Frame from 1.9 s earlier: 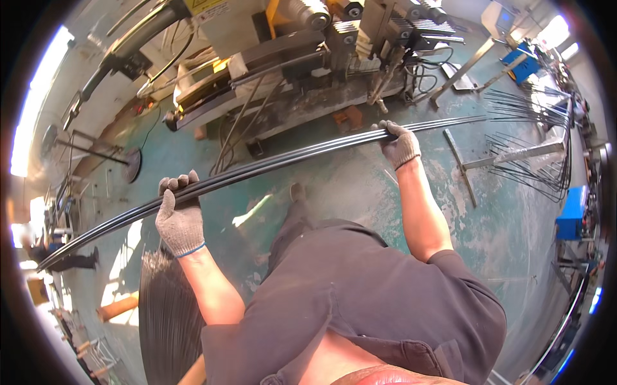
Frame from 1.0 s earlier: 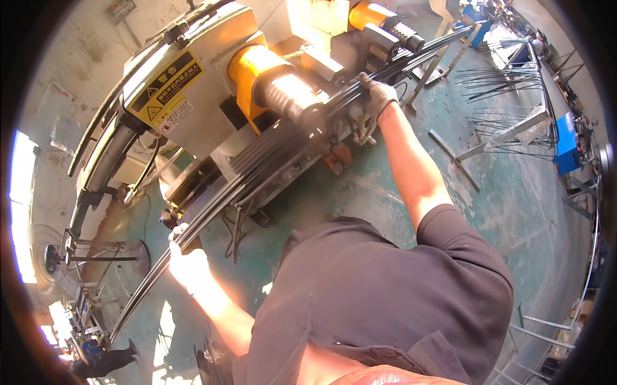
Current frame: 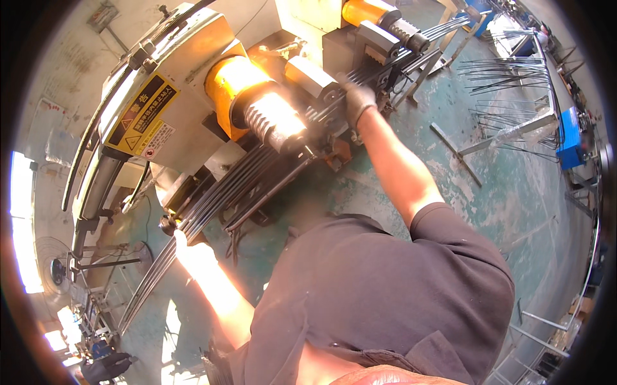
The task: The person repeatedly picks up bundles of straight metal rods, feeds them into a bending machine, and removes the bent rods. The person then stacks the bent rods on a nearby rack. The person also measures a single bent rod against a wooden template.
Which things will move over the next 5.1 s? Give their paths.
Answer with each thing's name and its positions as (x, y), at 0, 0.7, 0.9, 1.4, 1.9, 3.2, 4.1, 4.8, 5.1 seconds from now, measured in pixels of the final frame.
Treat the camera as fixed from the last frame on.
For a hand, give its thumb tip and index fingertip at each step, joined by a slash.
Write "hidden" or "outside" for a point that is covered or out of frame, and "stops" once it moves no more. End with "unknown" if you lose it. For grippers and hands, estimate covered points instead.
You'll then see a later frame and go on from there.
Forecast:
first bundle of metal rods: (326, 114) (282, 148) (276, 151) (277, 156) (121, 306) (122, 307) (122, 276) (342, 82) (342, 82)
left hand: (172, 231)/(190, 223) (184, 221)/(189, 214) (191, 211)/(202, 221) (160, 277)/(166, 273) (131, 319)/(132, 316) (129, 319)/(127, 315) (128, 324)/(130, 317) (237, 238)/(240, 237) (248, 226)/(249, 225)
right hand: (342, 77)/(342, 83) (344, 79)/(343, 84) (342, 80)/(339, 83) (379, 60)/(370, 68) (379, 175)/(373, 186) (371, 193)/(370, 195) (349, 198)/(350, 204) (377, 161)/(376, 156) (371, 150)/(374, 155)

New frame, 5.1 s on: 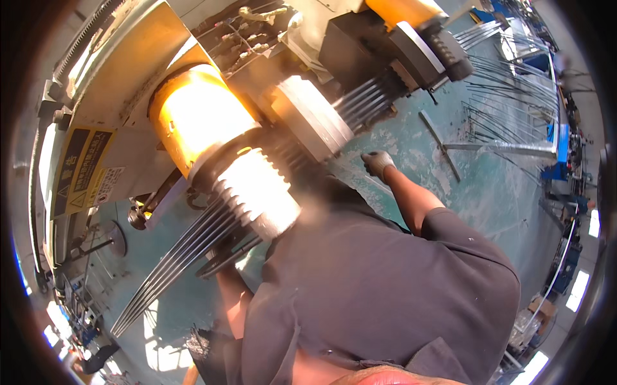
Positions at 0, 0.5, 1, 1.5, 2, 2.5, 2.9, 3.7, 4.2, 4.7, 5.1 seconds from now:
first bundle of metal rods: (342, 114) (342, 114) (342, 114) (356, 110) (365, 119) (355, 114) (354, 114) (351, 120) (350, 110) (361, 123) (382, 124)
left hand: (220, 226)/(221, 224) (232, 239)/(234, 237) (194, 254)/(193, 254) (100, 318)/(98, 292) unknown
right hand: (359, 153)/(361, 158) (378, 200)/(378, 206) (389, 105)/(367, 99) (364, 57)/(354, 57) (363, 57)/(353, 58) (361, 56)/(357, 58) (359, 56)/(355, 60) (359, 57)/(350, 56) (350, 59)/(344, 57) (349, 73)/(343, 73) (349, 79)/(347, 77)

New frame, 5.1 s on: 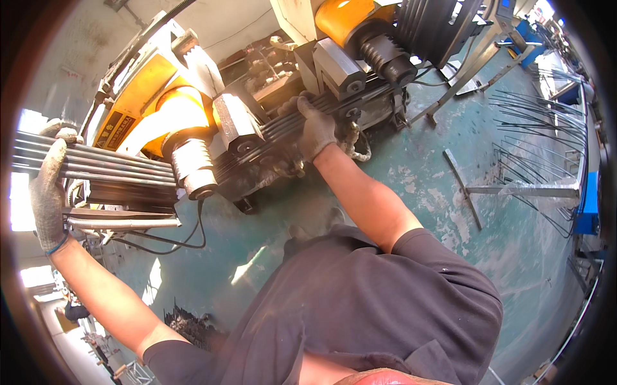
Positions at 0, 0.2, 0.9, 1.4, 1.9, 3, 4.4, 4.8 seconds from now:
first bundle of metal rods: (285, 125) (287, 123) (367, 175) (545, 223) (567, 203) hidden hidden hidden
left hand: (60, 145)/(61, 126) (60, 147)/(64, 134) (75, 287)/(62, 260) (340, 267)/(345, 259) (470, 241)/(466, 234) (428, 297)/(420, 291) (255, 373)/(255, 370) outside
right hand: (301, 97)/(302, 95) (298, 100)/(303, 96) (358, 145)/(358, 144) (540, 208)/(535, 207) (570, 194)/(569, 198) (474, 222)/(474, 218) (220, 346)/(206, 337) (224, 362)/(204, 357)

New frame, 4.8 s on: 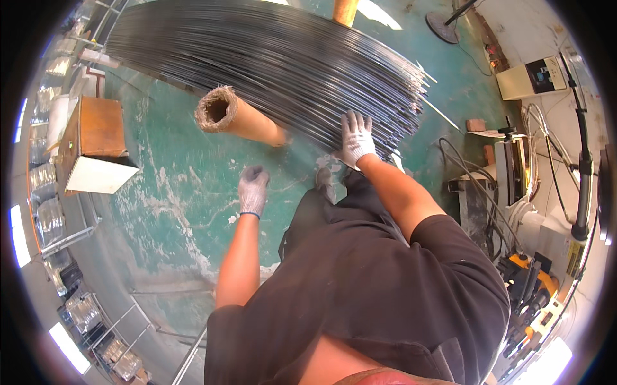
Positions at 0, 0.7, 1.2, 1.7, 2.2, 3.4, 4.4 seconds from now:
second bundle of metal rods: hidden hidden hidden (248, 98) (251, 92) (280, 110) (346, 161)
left hand: (266, 174)/(262, 170) (283, 190)/(280, 187) (296, 189)/(292, 185) (303, 186)/(297, 181) (308, 178)/(304, 173) (290, 103)/(299, 105) (344, 155)/(342, 139)
right hand: (335, 151)/(346, 114) (325, 136)/(344, 110) (333, 133)/(349, 104) (336, 137)/(344, 133) (337, 129)/(347, 130) (436, 221)/(440, 218) (416, 219)/(414, 199)

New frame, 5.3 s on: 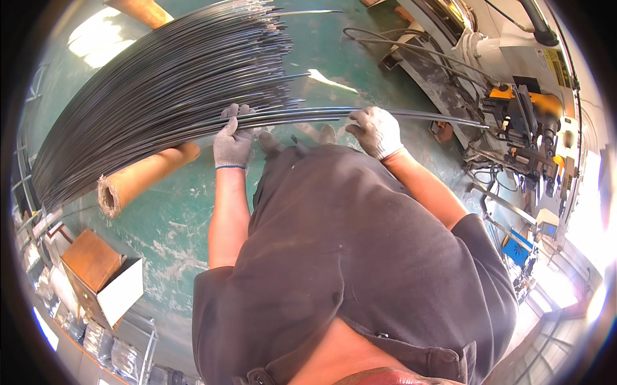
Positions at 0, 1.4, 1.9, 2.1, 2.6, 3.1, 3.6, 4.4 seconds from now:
second bundle of metal rods: (260, 118) (347, 142) (393, 139) (417, 119) (483, 124) (500, 130) stops
left hand: (232, 118)/(227, 109) (225, 124)/(233, 129) (377, 65)/(382, 68) (465, 67)/(464, 70) (484, 14)/(485, 17) (499, 23)/(498, 30) (492, 33)/(490, 42) (497, 32)/(494, 39)
right hand: (348, 129)/(351, 118) (450, 155)/(450, 154) (481, 189)/(486, 176) (491, 166)/(490, 165) (534, 168)/(530, 163) (533, 157)/(530, 157) (534, 151)/(531, 151) (526, 146)/(522, 143)

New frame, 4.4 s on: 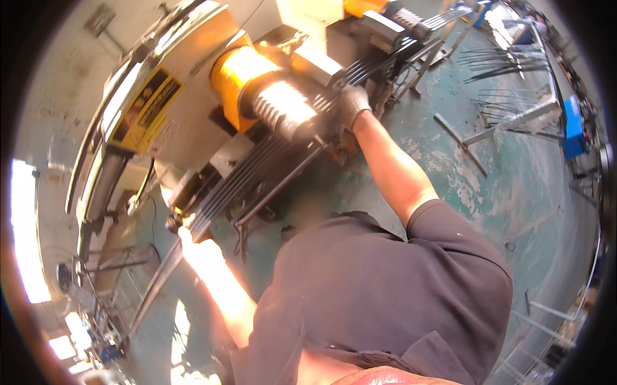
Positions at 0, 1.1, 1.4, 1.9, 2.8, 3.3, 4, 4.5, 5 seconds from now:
second bundle of metal rods: (326, 101) (258, 170) (264, 154) (231, 198) (278, 150) (289, 143) (341, 71) stops
left hand: (176, 237)/(187, 226) (179, 255)/(188, 251) (165, 306)/(168, 304) (141, 329)/(142, 325) (138, 330)/(139, 324) (142, 335)/(143, 328) (265, 254)/(269, 248) (248, 218)/(246, 215) (238, 241)/(240, 235)
right hand: (333, 80)/(329, 85) (352, 75)/(351, 66) (360, 95)/(362, 90) (375, 204)/(376, 207) (381, 201)/(375, 210) (378, 192)/(374, 200) (377, 131)/(380, 138) (401, 169)/(404, 174) (368, 115)/(363, 118)

